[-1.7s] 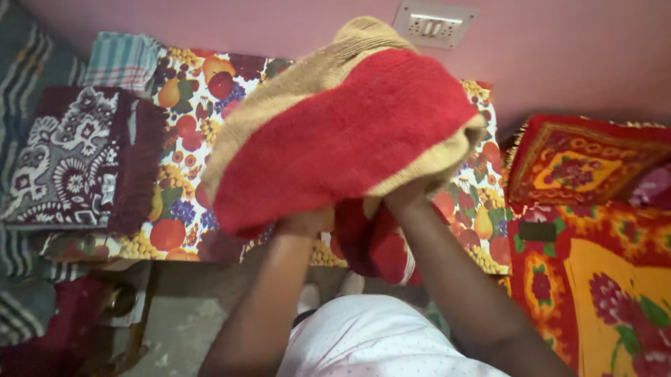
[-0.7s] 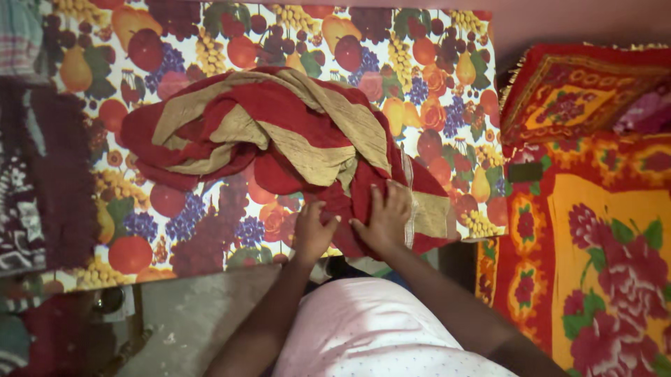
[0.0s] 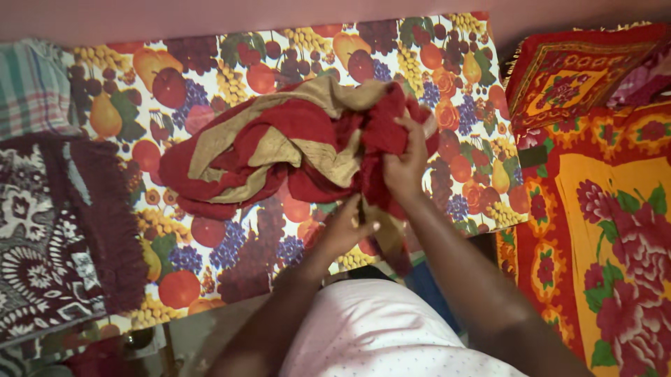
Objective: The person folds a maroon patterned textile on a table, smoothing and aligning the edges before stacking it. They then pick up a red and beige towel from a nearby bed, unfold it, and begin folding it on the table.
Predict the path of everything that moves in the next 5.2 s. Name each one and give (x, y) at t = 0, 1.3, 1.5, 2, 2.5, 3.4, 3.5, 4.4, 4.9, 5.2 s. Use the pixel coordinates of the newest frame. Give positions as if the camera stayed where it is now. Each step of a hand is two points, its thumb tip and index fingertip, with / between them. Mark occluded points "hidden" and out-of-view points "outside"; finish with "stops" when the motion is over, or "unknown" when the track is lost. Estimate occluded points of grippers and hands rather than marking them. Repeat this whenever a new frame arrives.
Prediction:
red and beige striped towel: (304, 141) (341, 134) (322, 136) (310, 131) (312, 134) (325, 122) (326, 125) (339, 130) (365, 134) (343, 127)
left hand: (379, 224)/(361, 190) (417, 188)/(388, 172) (404, 192)/(377, 180) (378, 175)/(353, 165) (362, 165)/(360, 162) (360, 167)/(338, 140) (365, 172)/(345, 147) (438, 188)/(445, 156) (478, 138)/(471, 137) (458, 164)/(446, 157)
right hand: (391, 147)/(397, 121) (495, 89)/(490, 74) (446, 129)/(462, 106) (407, 196)/(420, 184) (424, 175)/(423, 176) (452, 175)/(464, 159) (451, 177)/(462, 165) (456, 171)/(459, 154) (496, 160)/(493, 152) (490, 157)/(490, 150)

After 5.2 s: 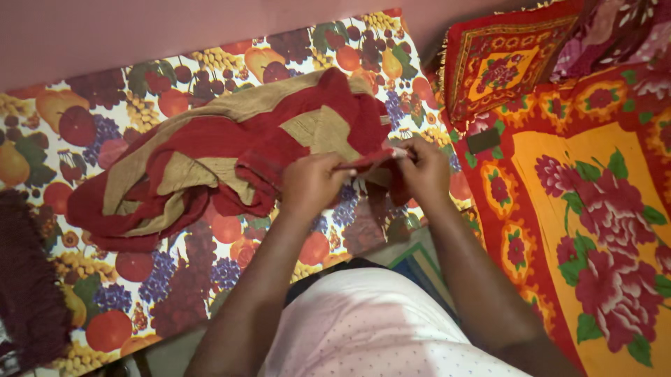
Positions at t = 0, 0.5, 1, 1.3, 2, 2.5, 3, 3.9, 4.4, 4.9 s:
red and beige striped towel: (241, 152) (241, 145) (246, 144) (247, 140) (246, 145) (244, 144) (251, 143) (256, 150) (251, 153) (247, 153)
left hand: (356, 170)/(347, 164) (334, 136)/(326, 157) (349, 114)/(337, 132) (357, 108)/(343, 128) (337, 115)/(319, 118) (351, 154)/(337, 152) (363, 109)/(368, 118) (405, 154)/(413, 148) (394, 158)/(401, 149) (392, 161)/(393, 154)
right hand: (402, 156)/(401, 149) (394, 164)/(395, 160) (404, 157)/(402, 160) (396, 168)/(393, 171) (417, 167)/(419, 160) (443, 140)/(445, 138) (433, 139)/(439, 127) (407, 162)/(405, 139) (404, 157)/(397, 150) (396, 164)/(387, 155)

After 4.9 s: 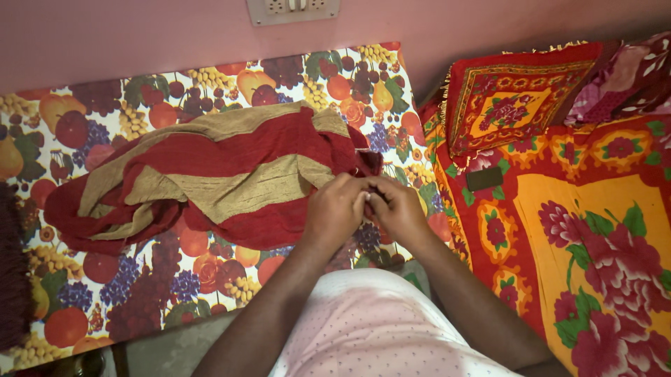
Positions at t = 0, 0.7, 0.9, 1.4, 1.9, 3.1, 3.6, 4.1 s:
red and beige striped towel: (220, 175) (221, 173) (222, 172) (221, 173) (223, 172) (239, 171) (238, 170) (233, 168)
left hand: (365, 193)/(366, 185) (366, 197)/(367, 191) (365, 202)/(369, 196) (354, 196)/(353, 188) (332, 188)/(331, 181) (344, 202)/(343, 206) (348, 202)/(343, 201) (351, 191)/(353, 202)
right hand: (371, 196)/(363, 185) (368, 202)/(358, 171) (366, 208)/(354, 183) (371, 195)/(361, 190) (391, 179)/(384, 171) (410, 166)/(405, 162) (416, 172)/(412, 165) (403, 180)/(418, 156)

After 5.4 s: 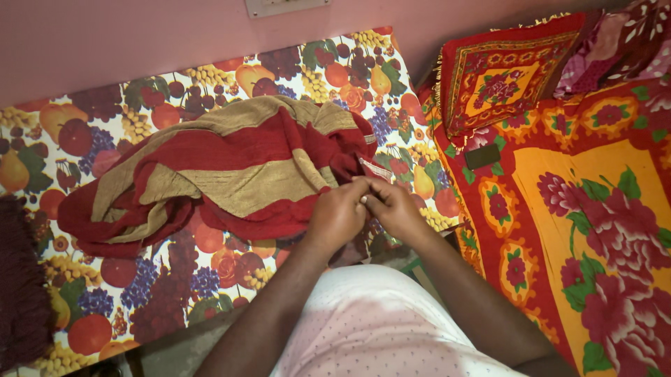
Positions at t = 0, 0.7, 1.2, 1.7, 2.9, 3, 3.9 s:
left hand: (362, 200)/(367, 189) (356, 195)/(352, 189) (351, 189)/(342, 188) (337, 192)/(328, 192) (352, 182)/(348, 201) (351, 176)/(351, 193) (375, 191)/(369, 190)
right hand: (364, 198)/(355, 181) (364, 194)/(357, 191) (384, 175)/(376, 169) (403, 157)/(398, 154) (399, 161)/(403, 139) (399, 163)/(405, 139) (382, 187)/(376, 182)

